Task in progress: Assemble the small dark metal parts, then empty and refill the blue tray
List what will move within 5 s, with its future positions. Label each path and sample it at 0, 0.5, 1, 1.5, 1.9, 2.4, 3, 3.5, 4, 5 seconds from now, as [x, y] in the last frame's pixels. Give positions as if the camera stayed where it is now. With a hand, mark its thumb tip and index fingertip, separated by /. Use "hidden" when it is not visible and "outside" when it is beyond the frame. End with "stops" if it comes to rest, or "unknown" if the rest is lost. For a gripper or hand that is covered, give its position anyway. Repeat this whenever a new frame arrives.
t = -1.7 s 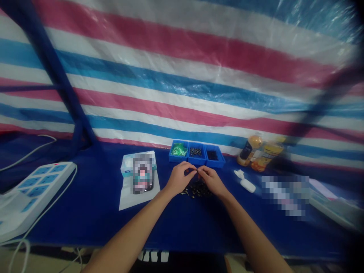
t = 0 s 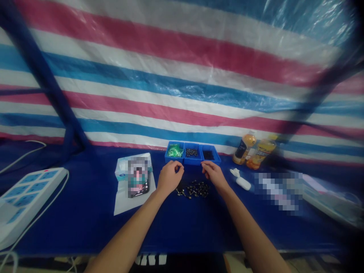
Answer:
left hand: [182, 168]/[183, 170] [186, 176]/[185, 178] [187, 178]/[186, 180] [190, 177]/[191, 174] stops
right hand: [203, 164]/[201, 163] [195, 180]/[193, 180] [196, 178]/[195, 178] [196, 172]/[196, 171] [194, 172]/[195, 173] [194, 173]/[193, 174] stops

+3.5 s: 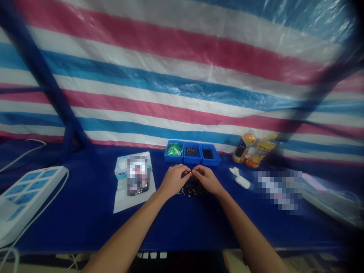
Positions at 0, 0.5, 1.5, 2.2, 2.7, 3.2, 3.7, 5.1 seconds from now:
right hand: [193, 171]/[192, 174] [193, 172]/[192, 175] [193, 171]/[192, 174] [197, 166]/[198, 174] [200, 177]/[197, 177] [199, 180]/[198, 181] [194, 172]/[194, 172] [196, 169]/[197, 176]

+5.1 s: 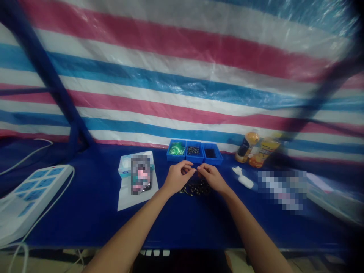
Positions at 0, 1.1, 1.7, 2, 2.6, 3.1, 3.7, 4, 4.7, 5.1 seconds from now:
left hand: [195, 170]/[194, 165] [190, 176]/[192, 174] [191, 177]/[192, 176] [192, 170]/[192, 172] [194, 170]/[195, 173] [193, 167]/[195, 170] [192, 167]/[193, 168] [188, 173]/[186, 172] [191, 175]/[192, 174] [192, 174]/[193, 172]
right hand: [198, 168]/[199, 175] [196, 181]/[195, 179] [195, 180]/[193, 183] [197, 171]/[194, 172] [195, 172]/[194, 167] [196, 167]/[196, 175] [207, 160]/[209, 158] [200, 173]/[202, 174] [198, 178]/[199, 179] [199, 171]/[198, 173]

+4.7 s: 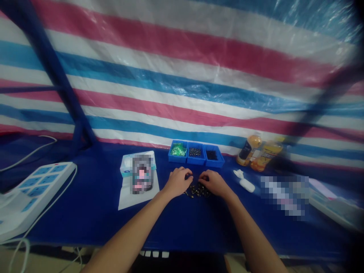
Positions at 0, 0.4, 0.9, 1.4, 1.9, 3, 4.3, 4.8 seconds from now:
left hand: [192, 177]/[193, 176] [193, 176]/[194, 174] [186, 174]/[188, 174] [185, 175]/[188, 176] [188, 175]/[189, 176] [192, 168]/[194, 167] [188, 179]/[191, 179] [192, 174]/[195, 172]
right hand: [199, 180]/[200, 180] [200, 172]/[199, 174] [196, 176]/[193, 174] [192, 175]/[190, 176] [195, 177]/[193, 178] [204, 162]/[204, 171] [199, 171]/[198, 172] [196, 171]/[194, 174]

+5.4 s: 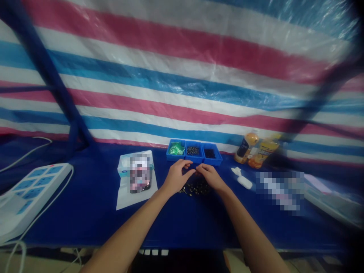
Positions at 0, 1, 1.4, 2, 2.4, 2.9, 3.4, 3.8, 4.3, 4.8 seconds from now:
left hand: [193, 170]/[194, 164] [186, 172]/[187, 174] [192, 171]/[194, 167] [185, 171]/[185, 170] [182, 176]/[183, 177] [184, 177]/[184, 177] [183, 175]/[185, 175] [183, 175]/[185, 175] [185, 173]/[187, 173] [187, 170]/[191, 169]
right hand: [197, 167]/[197, 173] [201, 163]/[200, 165] [195, 169]/[194, 175] [207, 160]/[209, 163] [205, 163]/[205, 166] [198, 168]/[197, 170] [197, 170]/[196, 171] [187, 176]/[187, 177] [190, 169]/[189, 170] unknown

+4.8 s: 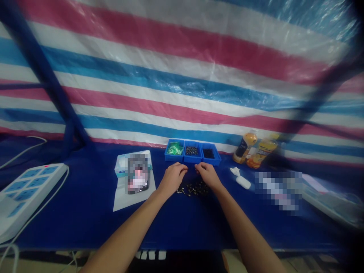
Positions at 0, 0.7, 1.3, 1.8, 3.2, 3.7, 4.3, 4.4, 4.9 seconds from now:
left hand: [186, 170]/[189, 170] [188, 167]/[189, 165] [186, 162]/[187, 161] [183, 167]/[185, 168] [187, 180]/[185, 178] stops

